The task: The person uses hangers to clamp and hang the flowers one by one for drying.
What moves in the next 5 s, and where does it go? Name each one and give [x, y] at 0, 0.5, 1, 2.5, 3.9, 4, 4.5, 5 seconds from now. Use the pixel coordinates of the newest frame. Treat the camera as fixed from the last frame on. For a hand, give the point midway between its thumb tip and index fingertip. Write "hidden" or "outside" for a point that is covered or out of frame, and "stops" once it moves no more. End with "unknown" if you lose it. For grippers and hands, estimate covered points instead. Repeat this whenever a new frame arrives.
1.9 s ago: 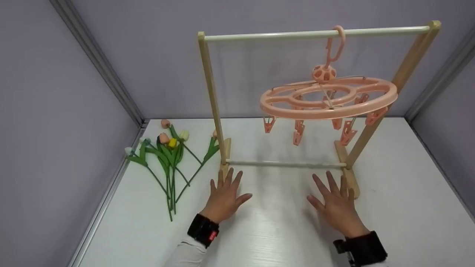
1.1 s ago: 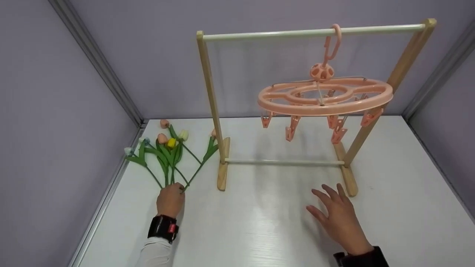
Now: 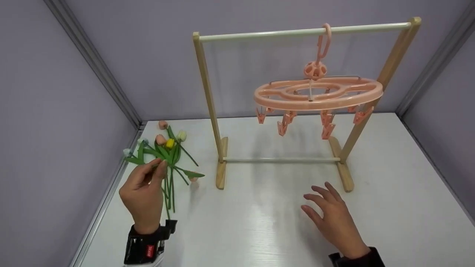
pink artificial tulip: [178, 169] [220, 182] [258, 186] [287, 167] [292, 145] [293, 145] [296, 144] [299, 141]
left hand: [166, 161] [205, 165] [248, 164] [289, 159] [294, 137] [295, 137] [299, 136] [300, 133]
right hand: [303, 201] [286, 194] [267, 186] [335, 117] [317, 134] stops

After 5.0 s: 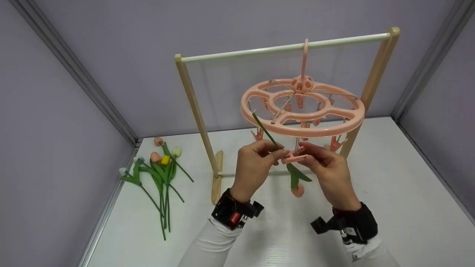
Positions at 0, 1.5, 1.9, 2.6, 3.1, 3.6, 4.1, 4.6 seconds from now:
pink artificial tulip: [286, 157] [282, 150] stops
left hand: [286, 149] [283, 145] [279, 143] [271, 151] [244, 184] [205, 202] [166, 195] [169, 194]
right hand: [303, 150] [312, 149] [320, 158] [329, 175] [334, 190] [343, 197] [349, 196] [347, 196]

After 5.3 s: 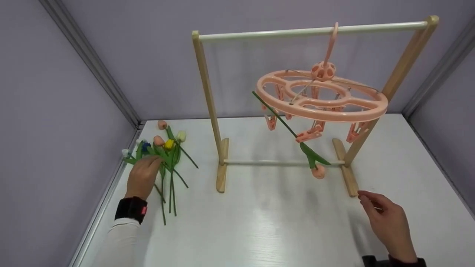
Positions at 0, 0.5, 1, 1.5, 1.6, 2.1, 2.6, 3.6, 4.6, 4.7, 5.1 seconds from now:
dark blue artificial tulip: [152, 156] [160, 151] [222, 171] [256, 186] [261, 188] [274, 191] [288, 192] [319, 178] [311, 161] [308, 159] [301, 154]
left hand: [163, 160] [166, 154] [222, 168] [255, 179] [260, 181] [274, 185] [290, 186] [321, 170] [313, 153] [309, 150] [302, 146]
right hand: [358, 192] [355, 193] [350, 192] [333, 195] [329, 195] [307, 192] [291, 192] [362, 133] [340, 142] [337, 142] [328, 143]

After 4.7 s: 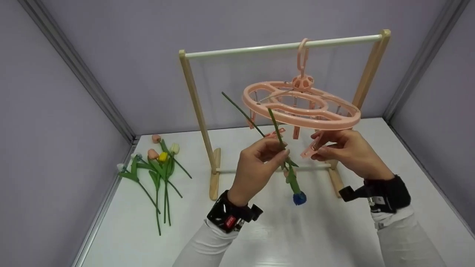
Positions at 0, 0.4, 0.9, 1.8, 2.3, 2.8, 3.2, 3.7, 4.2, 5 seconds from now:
dark blue artificial tulip: [287, 158] [281, 154] [280, 152] [281, 151] [284, 148] [288, 147] [292, 144] stops
left hand: [287, 149] [281, 146] [280, 147] [280, 144] [281, 143] [281, 144] [273, 148] [252, 181] [204, 189] [149, 195]
right hand: [316, 143] [307, 145] [301, 145] [299, 144] [310, 152] [316, 163] [321, 171] [320, 188] [325, 195] [323, 194]

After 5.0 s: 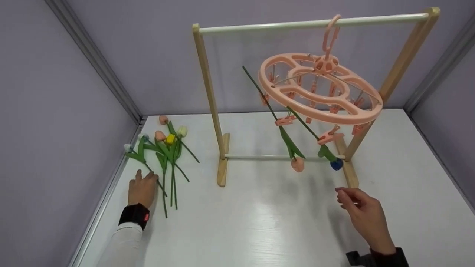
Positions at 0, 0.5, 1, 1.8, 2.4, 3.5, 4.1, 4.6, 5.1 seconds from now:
pale blue artificial tulip: [148, 167] [148, 166] [148, 165] [196, 164] [260, 180] [292, 186] [292, 184] stops
left hand: [156, 177] [160, 177] [163, 173] [204, 159] [256, 164] [289, 168] [290, 171] [291, 179] [293, 178]
right hand: [337, 188] [338, 189] [339, 189] [334, 188] [318, 179] [285, 185] [285, 186] [337, 156] [362, 112]

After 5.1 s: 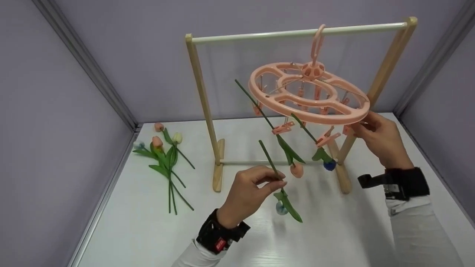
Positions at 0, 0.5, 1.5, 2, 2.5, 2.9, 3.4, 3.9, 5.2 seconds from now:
pale blue artificial tulip: [280, 182] [279, 182] [277, 179] [287, 165] [295, 159] [297, 158] [299, 157] [299, 155] [296, 152]
left hand: [285, 181] [285, 182] [282, 176] [289, 157] [297, 153] [300, 152] [301, 152] [300, 151] [294, 149]
right hand: [351, 116] [340, 130] [317, 153] [314, 160] [311, 162] [310, 163] [310, 162] [311, 155] [328, 157]

